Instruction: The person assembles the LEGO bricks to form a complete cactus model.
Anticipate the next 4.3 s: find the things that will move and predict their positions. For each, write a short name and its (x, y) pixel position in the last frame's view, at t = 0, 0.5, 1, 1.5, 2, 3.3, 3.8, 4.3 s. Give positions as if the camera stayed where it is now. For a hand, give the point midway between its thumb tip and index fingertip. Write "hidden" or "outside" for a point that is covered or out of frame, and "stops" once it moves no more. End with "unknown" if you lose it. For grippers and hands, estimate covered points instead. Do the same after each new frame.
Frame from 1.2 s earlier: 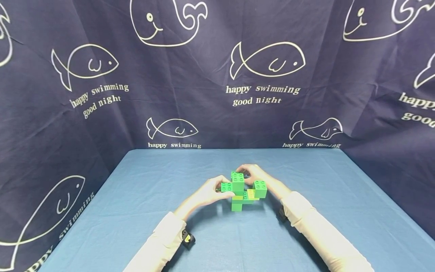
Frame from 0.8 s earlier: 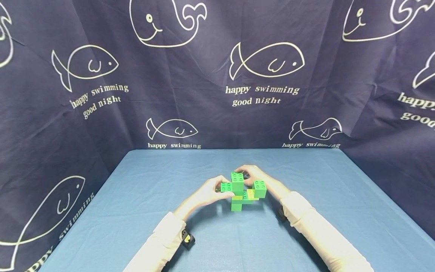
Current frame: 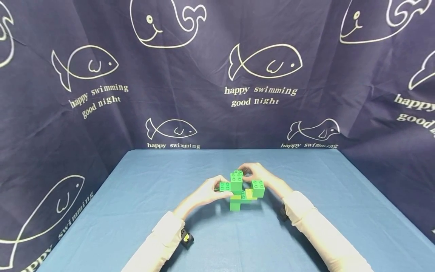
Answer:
green square LEGO brick: (239, 173) (243, 171) (245, 170) (247, 166) (247, 162) (239, 168) stops
right hand: (244, 175) (247, 172) (250, 169) (251, 165) (252, 161) (243, 168) stops

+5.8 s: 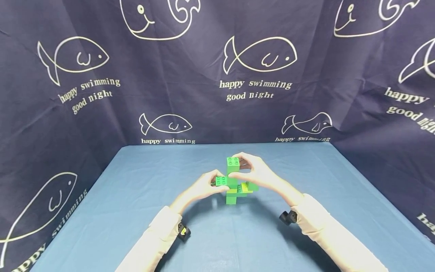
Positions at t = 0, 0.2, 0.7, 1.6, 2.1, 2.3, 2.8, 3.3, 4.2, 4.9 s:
green square LEGO brick: hidden hidden hidden (215, 186) (215, 186) (215, 185) (215, 185) (214, 185) (213, 177) (210, 172)
left hand: (230, 186) (231, 185) (230, 179) (221, 171) (220, 178) (219, 181) (218, 183) (217, 183) (216, 174) (213, 168)

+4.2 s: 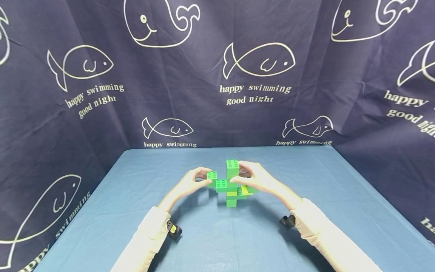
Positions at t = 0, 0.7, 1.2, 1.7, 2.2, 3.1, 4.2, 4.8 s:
right hand: (235, 178) (236, 178) (235, 178) (235, 178) (235, 178) (235, 180) (235, 178) (246, 176)

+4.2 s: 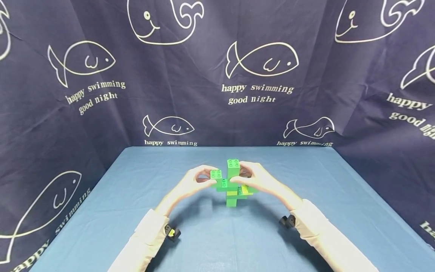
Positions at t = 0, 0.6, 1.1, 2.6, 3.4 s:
green square LEGO brick: (233, 167) (232, 162) (232, 159) (229, 158) hidden
green square LEGO brick: (216, 178) (216, 173) (216, 171) (215, 169) hidden
right hand: (236, 178) (247, 176) (253, 182) (250, 180) unknown

